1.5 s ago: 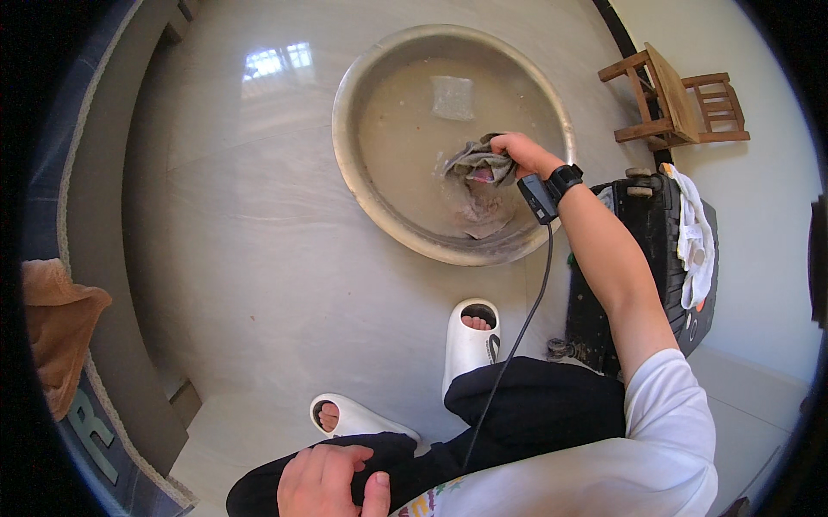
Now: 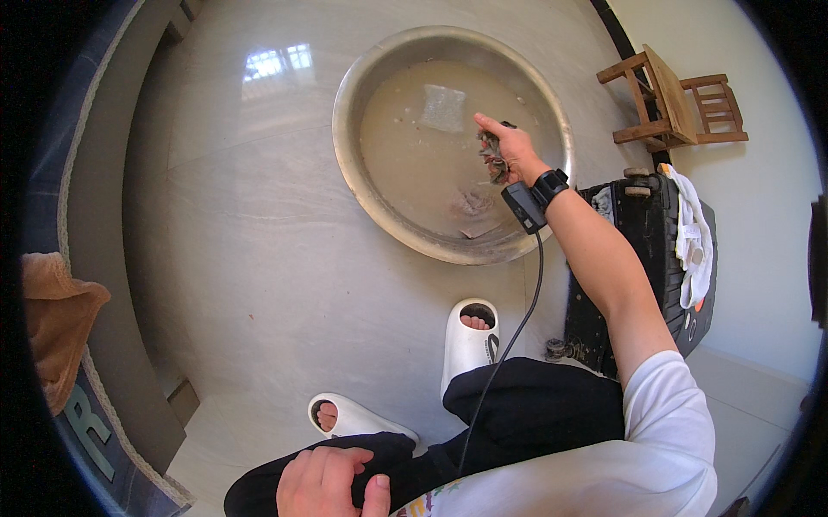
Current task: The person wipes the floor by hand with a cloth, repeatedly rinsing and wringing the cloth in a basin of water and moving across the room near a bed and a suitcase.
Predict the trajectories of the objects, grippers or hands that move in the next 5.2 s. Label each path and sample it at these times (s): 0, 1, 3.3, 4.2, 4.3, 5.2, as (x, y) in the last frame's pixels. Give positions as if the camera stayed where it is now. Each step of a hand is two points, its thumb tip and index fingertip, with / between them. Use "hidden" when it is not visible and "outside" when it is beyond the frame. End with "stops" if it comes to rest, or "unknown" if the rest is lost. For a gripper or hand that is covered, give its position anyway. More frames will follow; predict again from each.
dark gray cloth with pink patch: (494, 154) (487, 140) (495, 129) (492, 149) (492, 149) (499, 133)
right hand: (474, 116)/(481, 134) (478, 122)/(480, 127) (501, 100)/(483, 103) (480, 126)/(482, 135) (480, 125)/(481, 134) (488, 108)/(490, 111)

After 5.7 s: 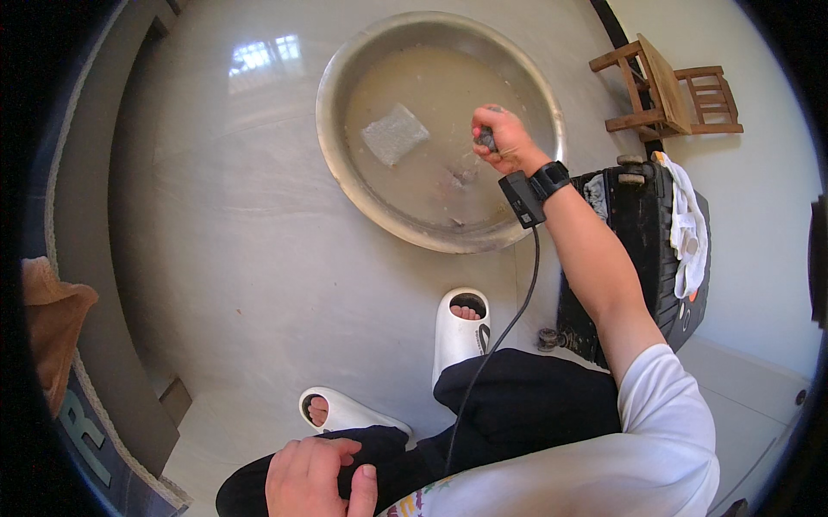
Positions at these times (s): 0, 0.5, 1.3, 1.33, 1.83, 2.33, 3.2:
dark gray cloth with pink patch: (488, 136) (508, 106) (477, 122) stops
gray-brown cleaning rag: (457, 182) (457, 182) (457, 182) (459, 202) (442, 164) (446, 133) (447, 169)
right hand: (470, 119)/(477, 123) (495, 87)/(500, 91) (449, 193)/(450, 171) (448, 194)/(449, 174) (462, 141)/(454, 149) (470, 135)/(478, 125) (472, 174)/(476, 165)

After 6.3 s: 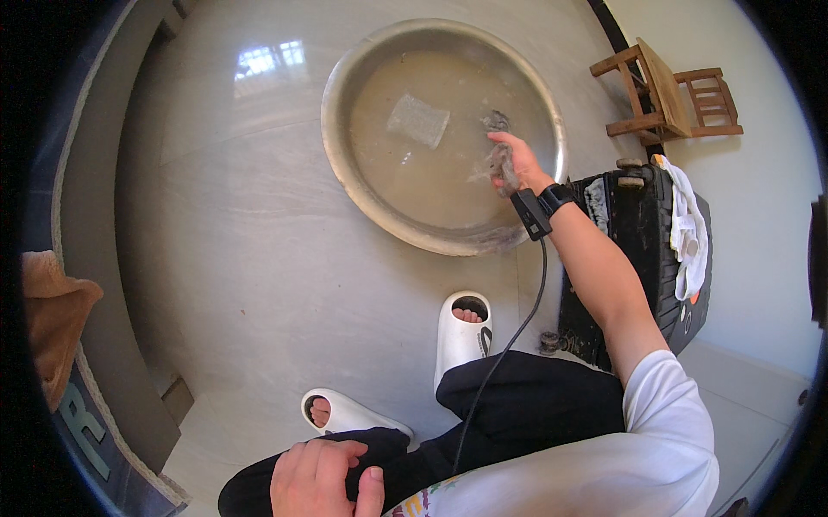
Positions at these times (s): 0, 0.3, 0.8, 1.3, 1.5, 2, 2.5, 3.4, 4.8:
gray-brown cleaning rag: (501, 165) (505, 149) (506, 135) (538, 107) (503, 146) (502, 110) (497, 143) (503, 139) (593, 64)
right hand: (490, 128)/(491, 147) (502, 125)/(494, 136) (502, 117)/(501, 117) (536, 73)/(528, 75) (489, 113)/(498, 126) (514, 88)/(494, 90) (501, 113)/(489, 114) (491, 114)/(495, 129) (601, 38)/(570, 42)

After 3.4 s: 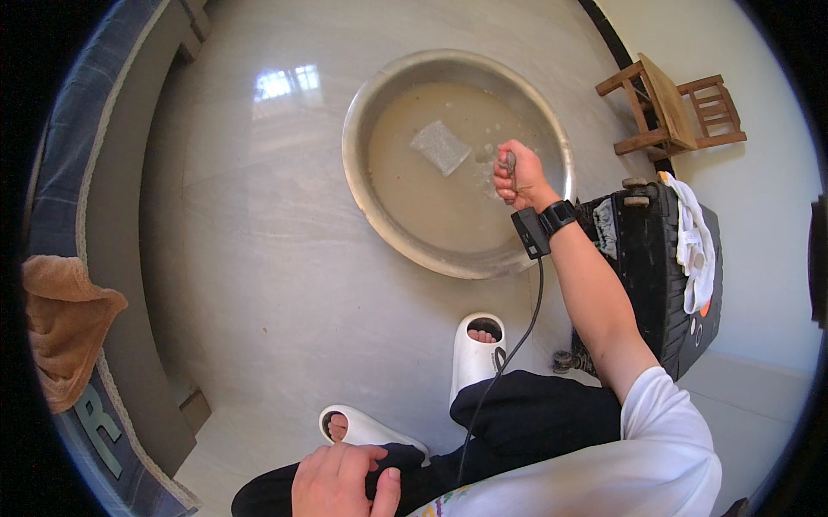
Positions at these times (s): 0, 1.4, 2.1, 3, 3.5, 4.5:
gray-brown cleaning rag: (511, 165) (590, 90) (677, 51) hidden hidden hidden
right hand: (499, 141)/(503, 156) (596, 63)/(568, 70) (667, 19)/(669, 27) unknown

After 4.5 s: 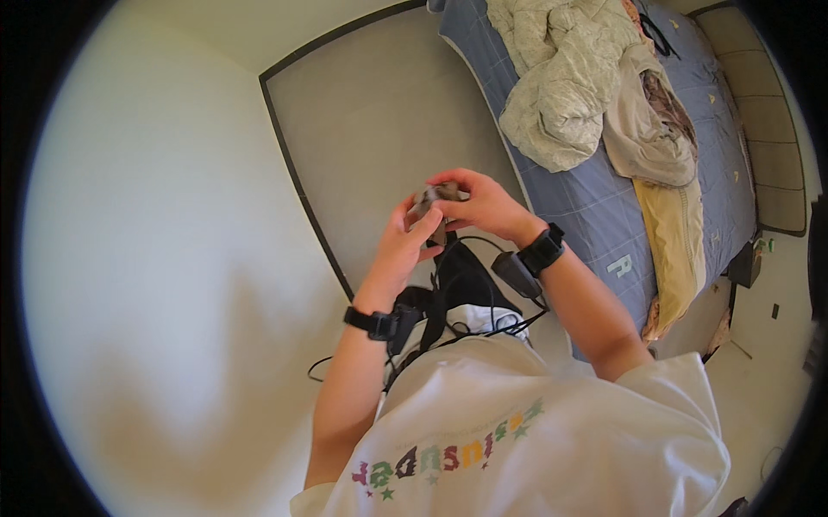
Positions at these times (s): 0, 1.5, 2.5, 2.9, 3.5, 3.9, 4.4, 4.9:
gray-brown cleaning rag: (437, 207) (284, 52) (291, 72) (290, 73) (288, 77) (287, 77) (285, 75) (284, 70)
left hand: (424, 215)/(416, 206) (263, 65)/(278, 53) (284, 80)/(279, 83) (281, 80)/(277, 81) (276, 93)/(277, 96) (267, 89)/(270, 92) (269, 93)/(272, 95) (266, 85)/(266, 88)
right hand: (444, 205)/(436, 184) (310, 27)/(309, 31) (300, 54)/(299, 57) (299, 61)/(300, 62) (298, 63)/(294, 63) (295, 64)/(294, 61) (288, 60)/(293, 63) (290, 53)/(298, 54)

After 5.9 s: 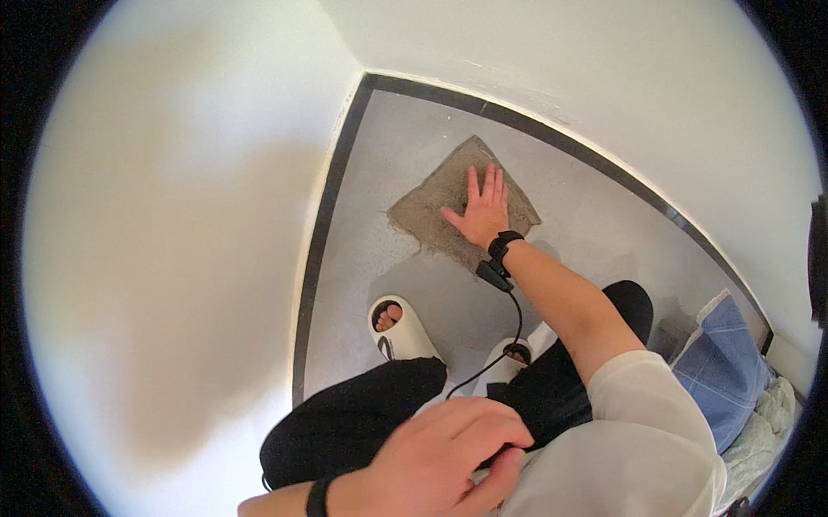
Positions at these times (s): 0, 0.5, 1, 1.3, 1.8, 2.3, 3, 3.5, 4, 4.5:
gray-brown cleaning rag: (463, 204) (460, 218) (544, 214) (459, 232) (559, 210) (601, 253) (560, 233) (554, 199) (626, 238) (576, 228)
left hand: (513, 444)/(527, 431) (282, 320)/(290, 327) (349, 266)/(360, 278) (397, 318)/(385, 294) (467, 413)/(473, 358) (501, 439)/(523, 385) (489, 430)/(508, 373) (488, 432)/(506, 376) (473, 431)/(484, 372) (464, 434)/(478, 371)
right hand: (446, 213)/(472, 172) (431, 233)/(443, 193) (517, 210)/(554, 187) (432, 258)/(439, 209) (534, 196)/(573, 188) (583, 242)/(615, 238) (534, 237)/(563, 212) (520, 186)/(558, 171) (620, 211)/(644, 229) (556, 236)/(573, 206)

